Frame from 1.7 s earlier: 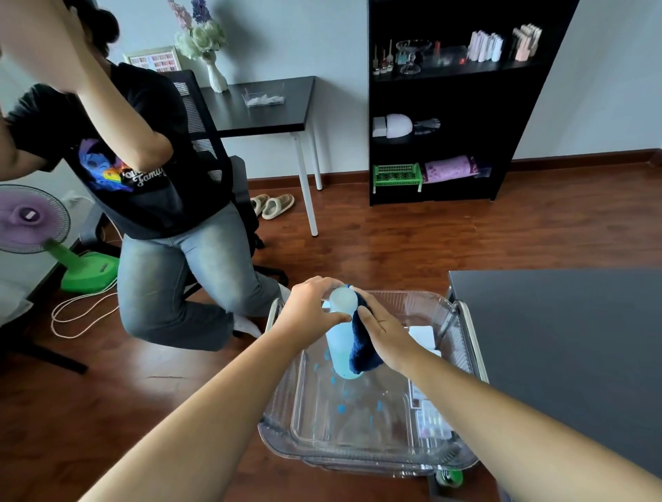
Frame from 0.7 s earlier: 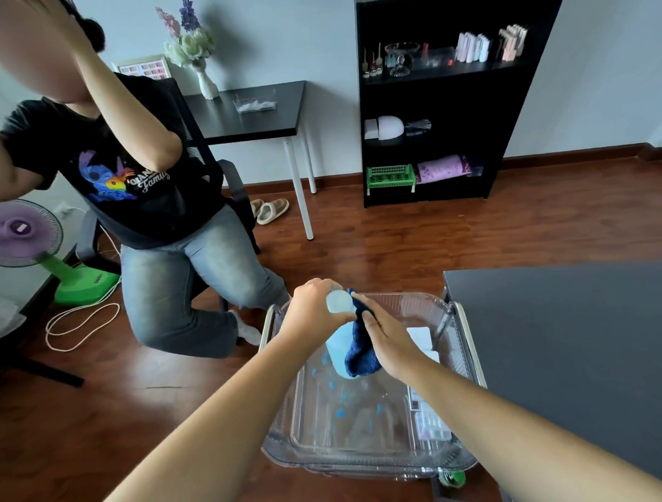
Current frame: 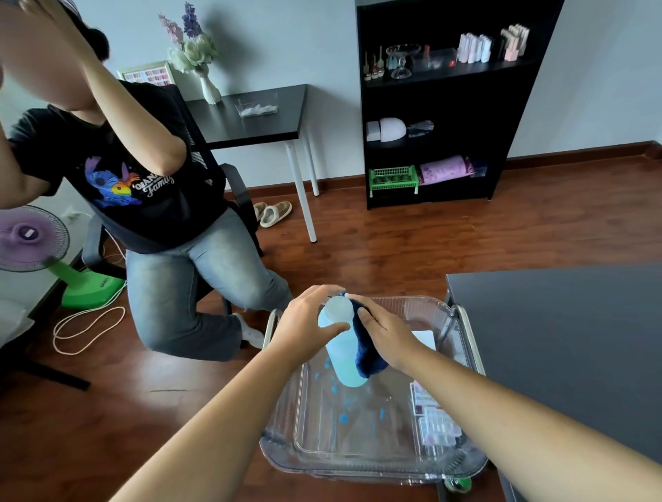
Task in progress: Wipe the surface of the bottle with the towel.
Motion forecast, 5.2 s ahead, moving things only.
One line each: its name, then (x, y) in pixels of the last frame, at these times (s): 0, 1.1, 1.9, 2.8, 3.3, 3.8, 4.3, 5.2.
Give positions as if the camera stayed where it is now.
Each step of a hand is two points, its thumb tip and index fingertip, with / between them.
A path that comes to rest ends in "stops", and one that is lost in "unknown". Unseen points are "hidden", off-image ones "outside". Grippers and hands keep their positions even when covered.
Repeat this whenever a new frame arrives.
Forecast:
light blue plastic bottle: (344, 344) (350, 347) (354, 342) (354, 336) (360, 303) (346, 269) (367, 262) (372, 253)
dark blue towel: (366, 344) (370, 346) (369, 345) (368, 364) (376, 326) (365, 270) (370, 251) (379, 211)
left hand: (349, 323)/(346, 293) (356, 331)/(362, 298) (368, 324)/(360, 294) (369, 351)/(343, 313) (370, 276)/(352, 257) (327, 239)/(320, 210) (356, 232)/(341, 201) (351, 221)/(338, 188)
right hand: (359, 310)/(345, 296) (357, 349)/(363, 298) (349, 350)/(368, 292) (348, 359)/(365, 317) (347, 313)/(373, 263) (338, 237)/(357, 188) unknown

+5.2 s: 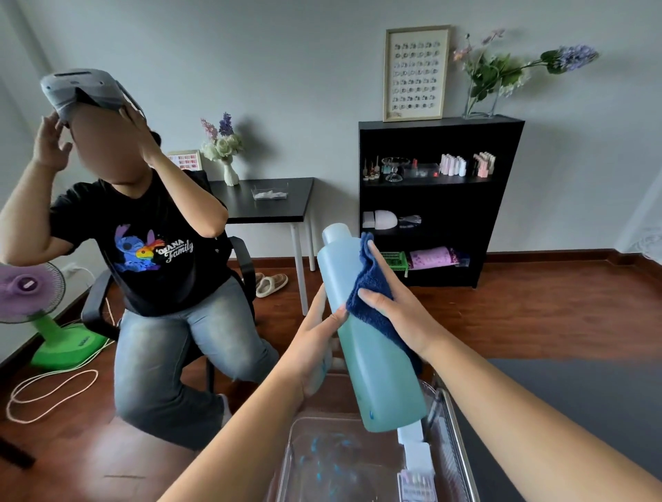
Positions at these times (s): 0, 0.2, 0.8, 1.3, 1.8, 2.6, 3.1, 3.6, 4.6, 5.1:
light blue plastic bottle: (367, 331) (364, 339) (352, 332) (353, 314) (351, 308) (341, 306) (367, 319) (359, 296) (361, 300) (354, 296)
dark blue towel: (374, 298) (380, 342) (357, 317) (356, 314) (372, 318) (371, 340) (371, 256) (375, 305) (364, 278) (368, 308)
left hand: (352, 304)/(343, 276) (347, 304)/(334, 274) (340, 301)/(327, 271) (341, 293)/(334, 264) (345, 292)/(327, 256) (332, 290)/(325, 261) (357, 315)/(344, 271) (346, 295)/(331, 253) (354, 287)/(354, 262) (340, 293)/(326, 256)
right hand: (354, 291)/(366, 242) (356, 327)/(376, 276) (337, 336)/(339, 278) (344, 317)/(343, 268) (350, 307)/(365, 254) (349, 344)/(361, 275) (358, 259)/(362, 215) (354, 309)/(378, 248) (352, 289)/(355, 237) (350, 318)/(368, 256)

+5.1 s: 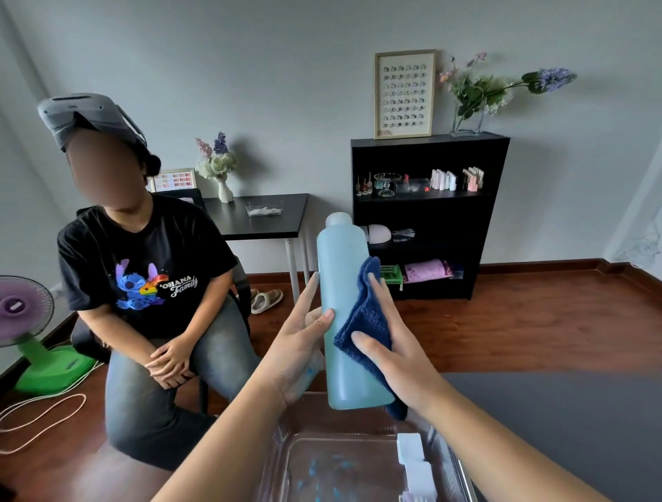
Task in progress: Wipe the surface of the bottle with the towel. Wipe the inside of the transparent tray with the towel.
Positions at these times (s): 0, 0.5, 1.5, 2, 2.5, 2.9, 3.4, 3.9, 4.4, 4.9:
light blue plastic bottle: (351, 314) (361, 323) (343, 327) (352, 360) (346, 398) (362, 392) (373, 411) stops
dark blue towel: (365, 326) (373, 279) (364, 354) (362, 320) (390, 442) (425, 456) (416, 473) outside outside (318, 499)
left hand: (337, 311)/(322, 274) (351, 322)/(339, 277) (346, 332)/(325, 290) (359, 360)/(339, 323) (363, 418)/(337, 375) (381, 418)/(352, 381) (387, 438)/(364, 388) (327, 460)/(316, 416) (278, 469)/(275, 415) (263, 454)/(268, 410)
right hand: (347, 337)/(364, 274) (359, 278)/(369, 233) (350, 351)/(366, 299) (352, 304)/(355, 273) (381, 403)/(370, 391) (427, 414)/(423, 403) (415, 431)/(409, 421) (375, 459)/(369, 456) outside outside/(297, 494)

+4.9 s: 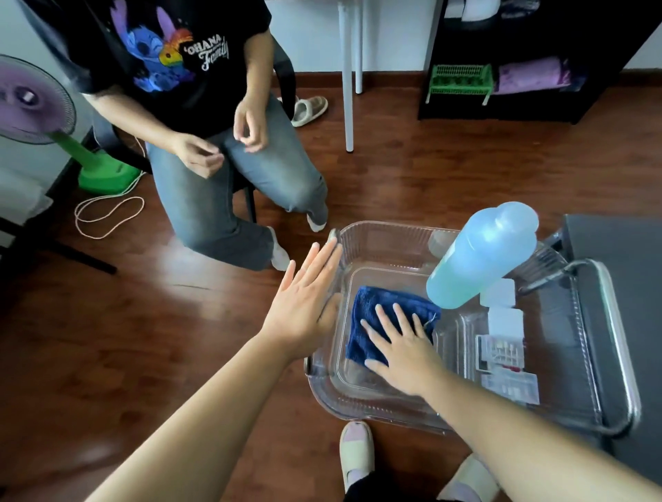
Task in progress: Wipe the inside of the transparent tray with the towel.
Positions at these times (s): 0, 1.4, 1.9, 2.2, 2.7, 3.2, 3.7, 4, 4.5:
dark blue towel: (386, 325) (384, 355) (378, 315) (405, 348) (376, 369) (412, 344) (387, 336) (364, 330) (410, 371)
left hand: (336, 290)/(339, 240) (326, 282)/(337, 233) (327, 282)/(335, 231) (326, 283)/(336, 232) (326, 283)/(336, 232) (326, 285)/(336, 233) (329, 282)/(339, 233) (329, 279)/(338, 232) (404, 288)/(393, 216)
right hand: (364, 356)/(363, 317) (373, 387)/(361, 344) (368, 335)/(363, 293) (402, 369)/(389, 330) (386, 377)/(372, 358) (433, 348)/(415, 341) (408, 338)/(391, 329) (380, 333)/(353, 312) (425, 385)/(406, 350)

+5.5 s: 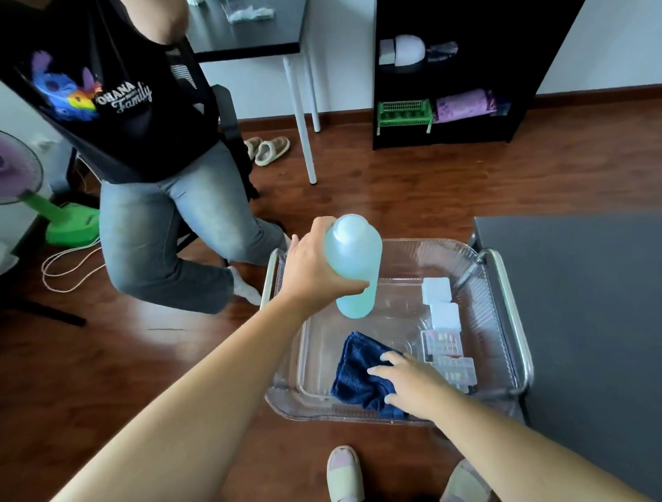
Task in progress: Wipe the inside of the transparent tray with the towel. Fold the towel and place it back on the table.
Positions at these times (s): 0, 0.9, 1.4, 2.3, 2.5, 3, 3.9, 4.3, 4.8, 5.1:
light blue plastic bottle: (354, 265) (313, 289) stops
dark blue towel: (367, 377) (372, 320) (375, 340) (378, 334) (377, 348) (378, 370) (408, 290) (566, 274) outside (644, 412)
left hand: (366, 280)/(340, 228) (322, 317)/(284, 240) (322, 320)/(283, 242) (322, 319)/(283, 242) (322, 317)/(282, 241) (320, 321)/(274, 247) (385, 281)/(379, 187) (555, 242)/(537, 242) (654, 406)/(606, 382) (597, 374)/(601, 326)
right hand: (386, 392)/(367, 363) (362, 315)/(373, 287) (352, 341)/(371, 310) (350, 340)/(372, 298) (353, 356)/(374, 314) (371, 345)/(367, 312) (410, 268)/(390, 257) (629, 263)/(619, 262) outside outside/(660, 318)

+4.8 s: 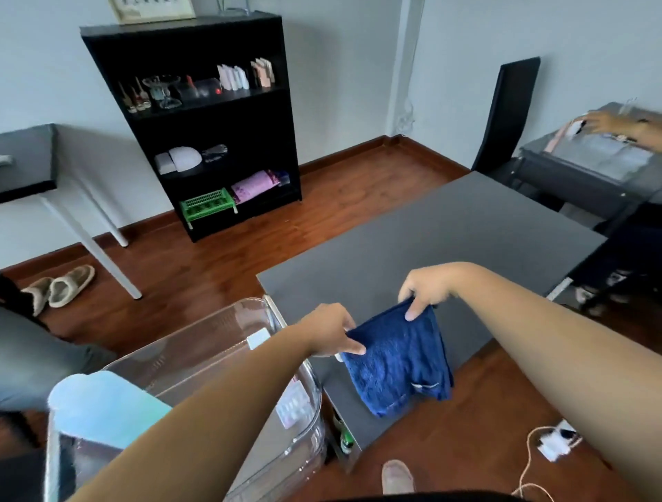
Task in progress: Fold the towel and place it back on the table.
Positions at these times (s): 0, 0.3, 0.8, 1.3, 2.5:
light blue plastic bottle: (116, 412) (116, 412) (116, 412) (116, 412) (112, 389)
dark blue towel: (398, 357) (381, 351) (369, 349) (345, 338) (345, 338)
left hand: (363, 346)/(343, 347) (351, 343)/(342, 311) (368, 374)/(342, 327) (259, 336)/(227, 287) (107, 398)/(70, 373)
right hand: (408, 319)/(404, 318) (377, 302)/(367, 290) (378, 345)/(375, 310) (268, 292)/(261, 270) (123, 389)/(92, 357)

